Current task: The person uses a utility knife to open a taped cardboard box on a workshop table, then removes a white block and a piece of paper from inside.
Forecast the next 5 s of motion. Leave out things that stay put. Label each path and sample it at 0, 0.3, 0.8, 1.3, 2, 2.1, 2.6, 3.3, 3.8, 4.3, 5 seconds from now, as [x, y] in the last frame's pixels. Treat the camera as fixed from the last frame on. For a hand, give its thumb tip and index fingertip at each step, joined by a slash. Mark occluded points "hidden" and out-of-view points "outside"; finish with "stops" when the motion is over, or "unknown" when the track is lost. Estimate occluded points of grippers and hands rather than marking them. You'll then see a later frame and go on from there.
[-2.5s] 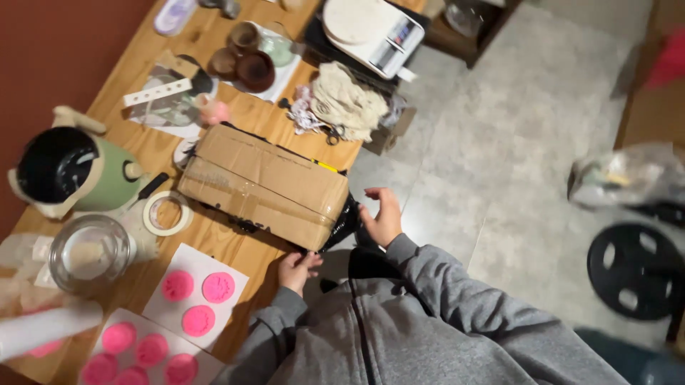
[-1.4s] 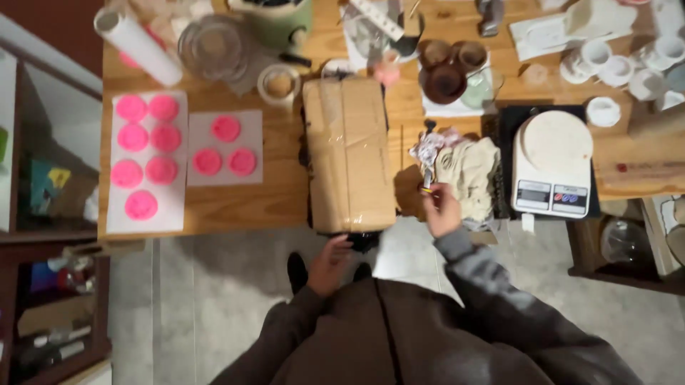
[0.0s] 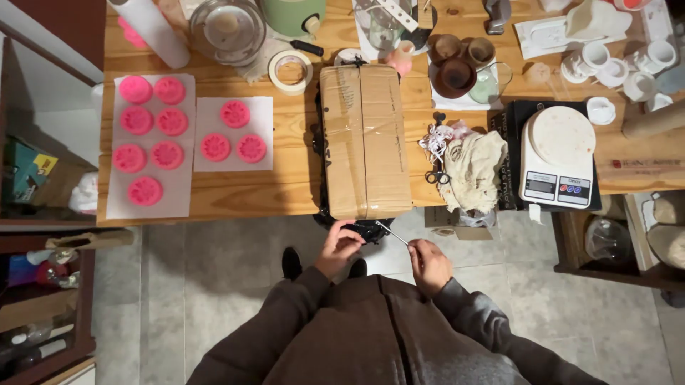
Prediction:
yellow and black screwdriver: [404, 241] [409, 231] [408, 218] [408, 215] [407, 231] [407, 233] [407, 243] [364, 230] [383, 233] [391, 230] [389, 233]
left hand: [358, 243]/[353, 220] [352, 245]/[354, 223] [351, 249]/[352, 222] [377, 219]/[367, 161] [378, 220]/[368, 161] [377, 220]/[369, 162] [378, 217]/[369, 163] [365, 213]/[371, 168] [361, 211]/[368, 170] [347, 249]/[369, 201] [360, 244]/[356, 241]
right hand: [409, 248]/[410, 246] [411, 234]/[412, 231] [408, 218]/[410, 219] [404, 216]/[412, 220] [344, 254]/[357, 260] [365, 254]/[382, 260] [385, 245]/[392, 247] [345, 225]/[344, 226] [369, 226]/[361, 232] [376, 236]/[366, 245] [375, 239]/[367, 250]

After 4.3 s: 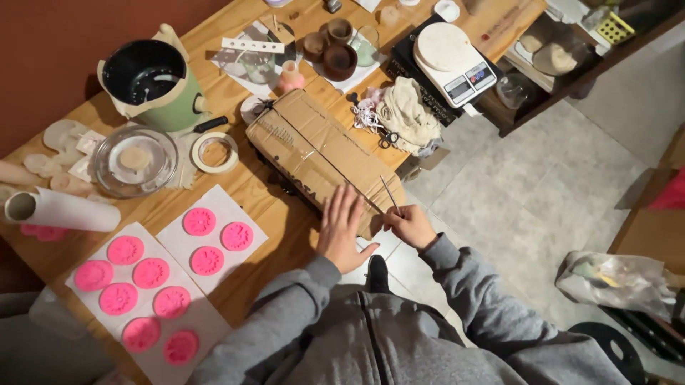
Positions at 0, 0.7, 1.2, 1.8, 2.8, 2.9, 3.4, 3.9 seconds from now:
yellow and black screwdriver: [394, 203] [393, 206] [392, 156] [365, 199] [387, 186] [383, 177] [355, 178] [343, 161]
left hand: [375, 244]/[363, 196] [379, 232]/[371, 233] [371, 225]/[377, 221] [373, 228]/[374, 228] [345, 247]/[339, 251] [320, 239]/[315, 244] [337, 191]/[303, 153] [332, 202]/[303, 142]
right hand: [386, 216]/[384, 229] [386, 219]/[388, 232] [384, 176]/[387, 186] [376, 225]/[366, 174] [384, 215]/[380, 189] [391, 185]/[386, 183] [358, 190]/[347, 168] [328, 157]/[356, 166]

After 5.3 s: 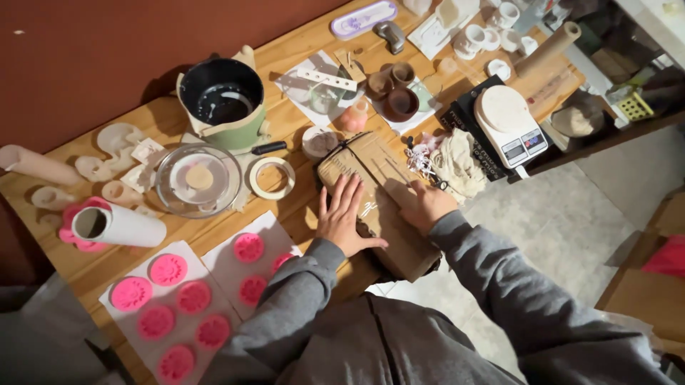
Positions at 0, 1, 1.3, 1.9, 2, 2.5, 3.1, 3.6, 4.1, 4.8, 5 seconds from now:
cardboard box: [380, 203] [394, 193] [397, 192] [396, 201] [390, 204] [384, 209] [376, 210] [378, 205] [386, 202] [378, 207] [378, 207]
yellow and black screwdriver: [408, 187] [444, 157] [453, 150] [460, 150] [461, 150] [468, 151] [411, 188] [412, 191] [413, 195] [421, 200] [418, 199]
white piece of paper: hidden [405, 178] [405, 178] [405, 178] [405, 178] [405, 178] [405, 178] [405, 178] [384, 185] [348, 208] [342, 209]
left hand: [386, 248]/[363, 184] [396, 185]/[392, 180] [407, 196]/[392, 190] [357, 223]/[348, 230] [332, 231]/[329, 239] [324, 254]/[335, 237] [319, 265]/[334, 239] [320, 264]/[333, 237] [359, 236]/[364, 224] [350, 213]/[339, 220] [343, 214]/[331, 218]
right hand: [395, 211]/[404, 182] [435, 174]/[444, 170] [439, 169]/[451, 172] [442, 166]/[462, 171] [442, 164]/[464, 170] [466, 183]/[478, 161] [388, 216]/[413, 198] [435, 203]/[446, 198] [391, 208]/[407, 197] [418, 214]/[413, 204] [416, 212]/[411, 201]

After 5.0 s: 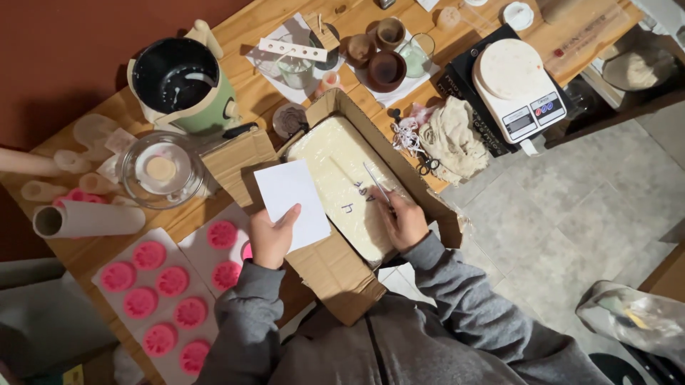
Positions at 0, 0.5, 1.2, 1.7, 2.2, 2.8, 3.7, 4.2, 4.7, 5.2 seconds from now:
yellow and black screwdriver: [381, 190] [381, 191] [332, 195] [333, 202] [339, 217] [340, 205] [342, 189] [348, 194] [339, 187] [324, 159]
white piece of paper: [293, 204] [279, 217] [275, 225] [276, 225] [279, 227] [271, 228] [276, 250] [269, 219] [276, 207] [299, 266]
left hand: [300, 208]/[291, 210] [290, 219]/[282, 220] [287, 230]/[277, 225] [285, 229]/[274, 223] [285, 231]/[276, 227] [280, 237]/[270, 233] [284, 258]/[278, 265] [323, 230]/[315, 208] [322, 201]/[320, 201] [309, 224]/[303, 231]
right hand: [379, 204]/[374, 193] [377, 205]/[372, 194] [350, 198]/[334, 193] [354, 204]/[342, 204] [365, 223]/[361, 222] [399, 247]/[393, 244] [337, 227]/[349, 189] [356, 210]/[356, 201] [344, 200]/[344, 194] [334, 184]/[327, 154]

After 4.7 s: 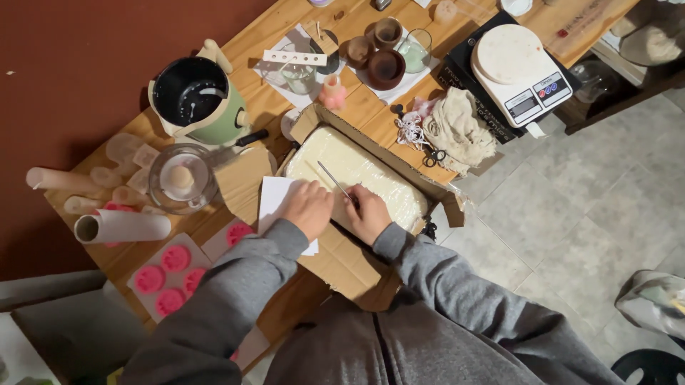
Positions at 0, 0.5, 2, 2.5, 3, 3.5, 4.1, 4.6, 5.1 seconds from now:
cardboard box: [351, 198] [348, 199] [402, 184] [402, 184] [342, 204] [341, 199] [339, 199] [347, 201] [346, 207]
yellow and black screwdriver: [341, 188] [324, 162] [526, 206] [543, 105] [419, 121] [430, 136] stops
white piece of paper: [281, 211] [306, 266] [524, 240] [504, 120] [390, 148] [390, 148] [390, 148] hidden hidden
left hand: [327, 203]/[325, 203] [315, 226]/[310, 233] [500, 249]/[515, 236] [410, 225]/[345, 188] [337, 263]/[316, 253] [317, 259]/[308, 249] [318, 250]/[282, 258] [384, 268]/[369, 262] [399, 272]/[375, 259]
right hand: [346, 201]/[346, 195] [335, 185]/[326, 157] [515, 234]/[520, 232] [517, 125]/[521, 122] [422, 134]/[422, 118] [427, 191]/[438, 192] [414, 194]/[413, 184] [410, 256]/[407, 225] [404, 256]/[408, 239]

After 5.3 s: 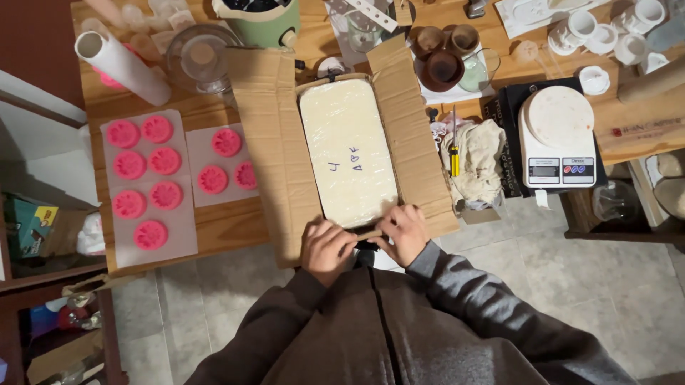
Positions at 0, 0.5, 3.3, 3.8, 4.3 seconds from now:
cardboard box: [346, 158] [350, 156] hidden [420, 77] [420, 77]
metal table knife: hidden hidden hidden outside [235, 371]
left hand: [357, 241]/[354, 240] [361, 239]/[354, 254] unknown
right hand: [367, 238]/[379, 229] [379, 240]/[381, 245] unknown

